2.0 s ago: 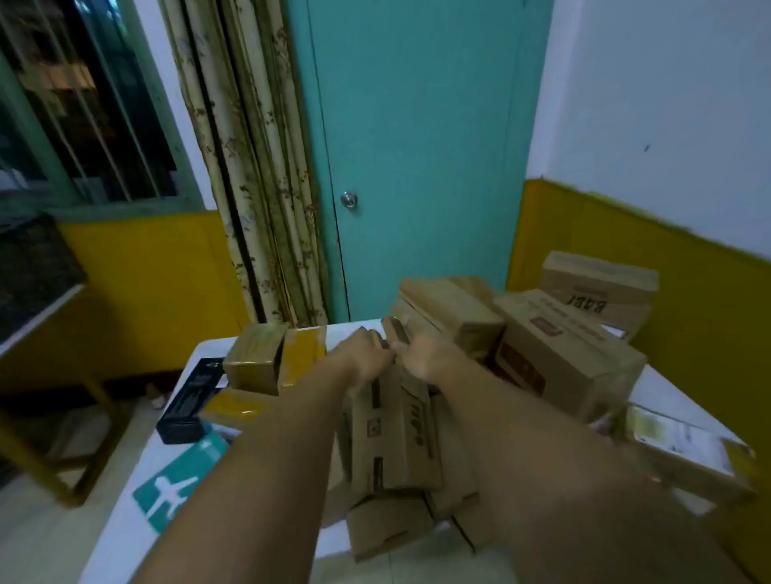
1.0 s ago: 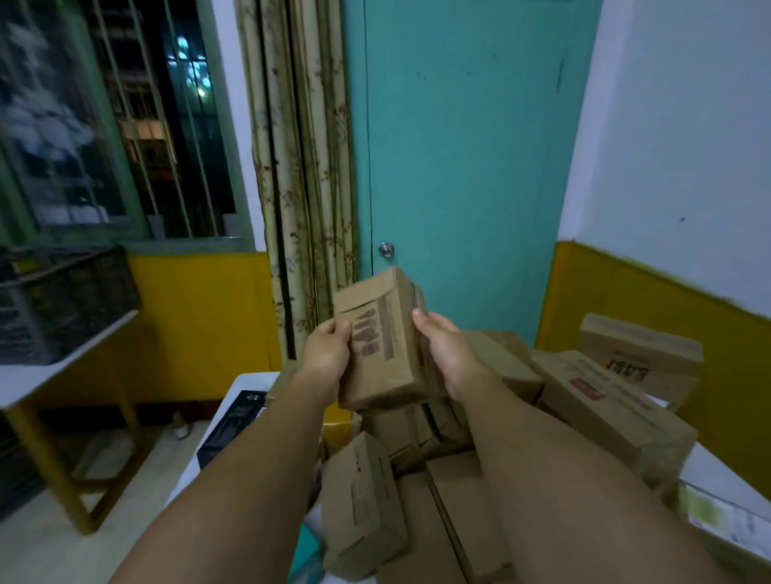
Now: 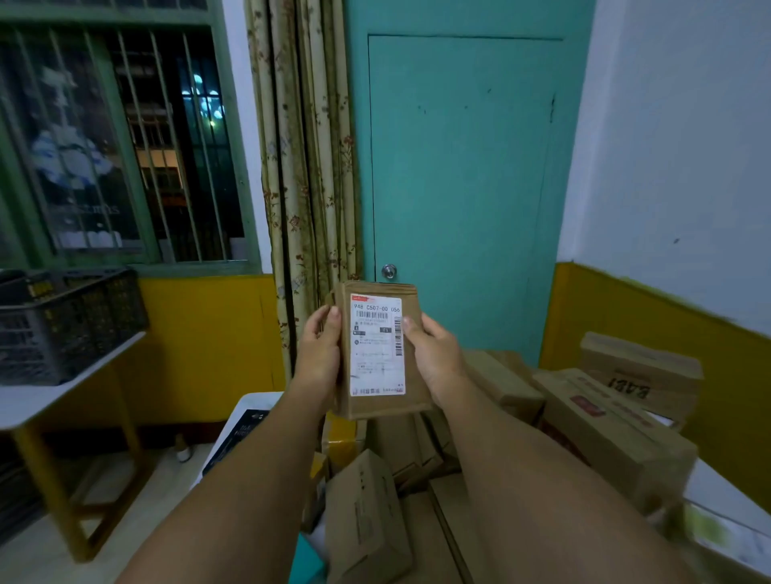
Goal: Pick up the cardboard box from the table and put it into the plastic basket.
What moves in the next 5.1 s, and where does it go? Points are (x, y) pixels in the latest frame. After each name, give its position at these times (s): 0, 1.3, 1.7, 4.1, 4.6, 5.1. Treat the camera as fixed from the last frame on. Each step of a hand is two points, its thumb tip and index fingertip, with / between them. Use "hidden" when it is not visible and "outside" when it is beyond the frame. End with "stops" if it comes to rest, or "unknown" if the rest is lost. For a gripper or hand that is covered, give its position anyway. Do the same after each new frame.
brown cardboard box with white shipping label: (379, 349) outside outside (64, 307) (52, 303) (39, 298)
left hand: (337, 304)/(335, 306) outside outside unknown
right hand: (403, 318)/(396, 318) (3, 372)/(44, 350) outside (70, 310)/(84, 314) unknown

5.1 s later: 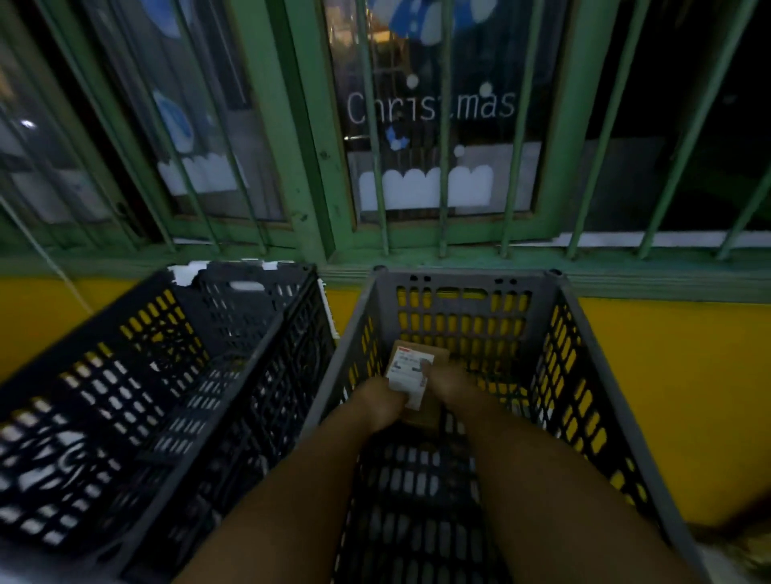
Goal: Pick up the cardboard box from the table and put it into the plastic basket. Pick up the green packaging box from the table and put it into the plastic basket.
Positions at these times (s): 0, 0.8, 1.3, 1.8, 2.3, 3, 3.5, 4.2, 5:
brown cardboard box with white shipping label: (416, 379) (408, 403) stops

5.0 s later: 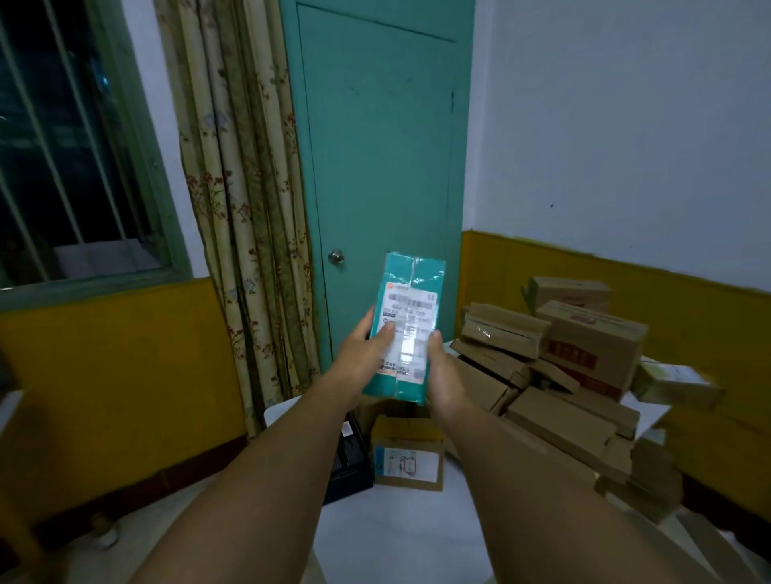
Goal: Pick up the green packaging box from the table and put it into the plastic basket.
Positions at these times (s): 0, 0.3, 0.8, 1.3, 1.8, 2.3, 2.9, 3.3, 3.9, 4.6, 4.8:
green box with airplane print: (406, 326) (399, 327) (287, 373) outside outside outside outside outside outside outside outside
left hand: (392, 324)/(390, 305) (379, 332)/(383, 322) (256, 380)/(279, 371) outside outside outside outside outside outside outside outside
right hand: (431, 332)/(401, 348) (417, 331)/(400, 328) (304, 375)/(289, 378) outside outside outside outside outside outside outside outside

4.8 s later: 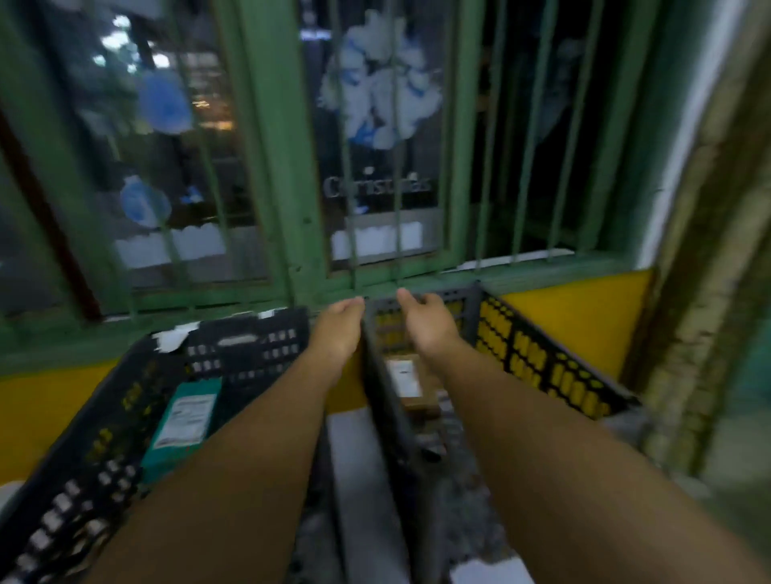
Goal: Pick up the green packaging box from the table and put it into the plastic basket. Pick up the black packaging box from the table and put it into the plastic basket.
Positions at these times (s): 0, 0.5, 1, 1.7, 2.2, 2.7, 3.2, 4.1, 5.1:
left hand: (358, 298)/(359, 310) outside outside outside outside outside outside outside outside
right hand: (400, 287)/(425, 294) outside outside outside outside outside outside outside outside

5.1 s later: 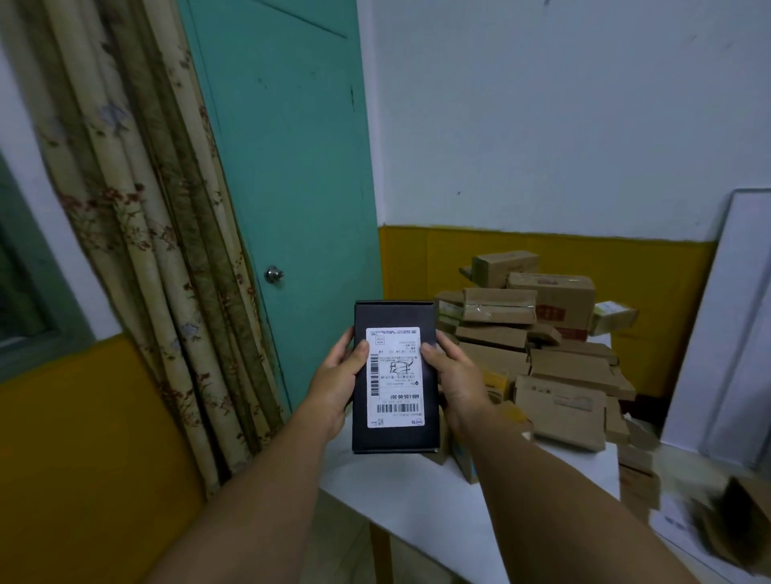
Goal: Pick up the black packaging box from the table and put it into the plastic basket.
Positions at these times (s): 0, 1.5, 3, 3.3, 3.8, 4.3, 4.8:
black packaging box: (395, 377) (433, 360) hidden hidden hidden hidden hidden
left hand: (369, 344)/(357, 327) (393, 335)/(397, 334) unknown
right hand: (420, 349)/(426, 328) (471, 338)/(446, 346) unknown

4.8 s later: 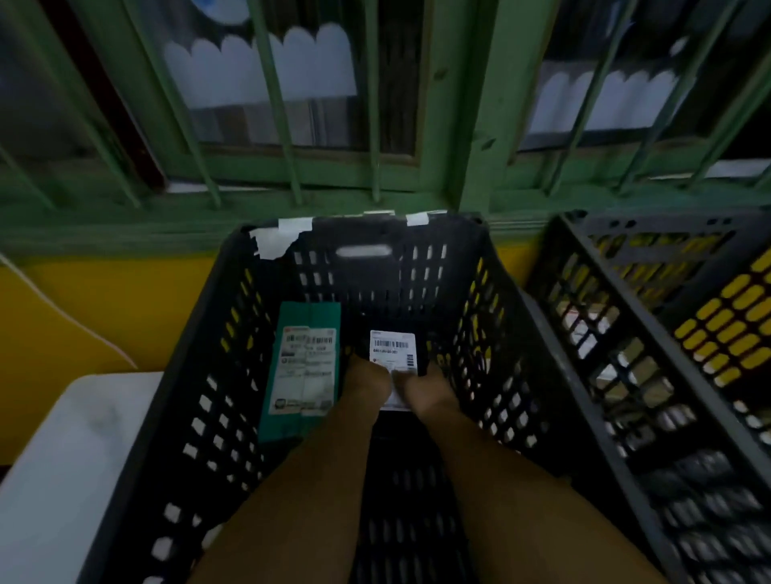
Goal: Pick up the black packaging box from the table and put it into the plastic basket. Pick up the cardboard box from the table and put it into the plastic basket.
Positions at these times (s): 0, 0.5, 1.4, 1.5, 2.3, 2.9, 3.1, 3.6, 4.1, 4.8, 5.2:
black packaging box: (393, 365) (374, 362) (390, 432) hidden hidden hidden hidden hidden hidden hidden hidden
left hand: (371, 366)/(365, 357) (368, 361)/(353, 350) (430, 293)/(406, 284) (558, 291)/(520, 276) unknown
right hand: (395, 373)/(413, 363) (383, 374)/(395, 354) (492, 266)/(467, 304) (648, 267)/(588, 312) unknown

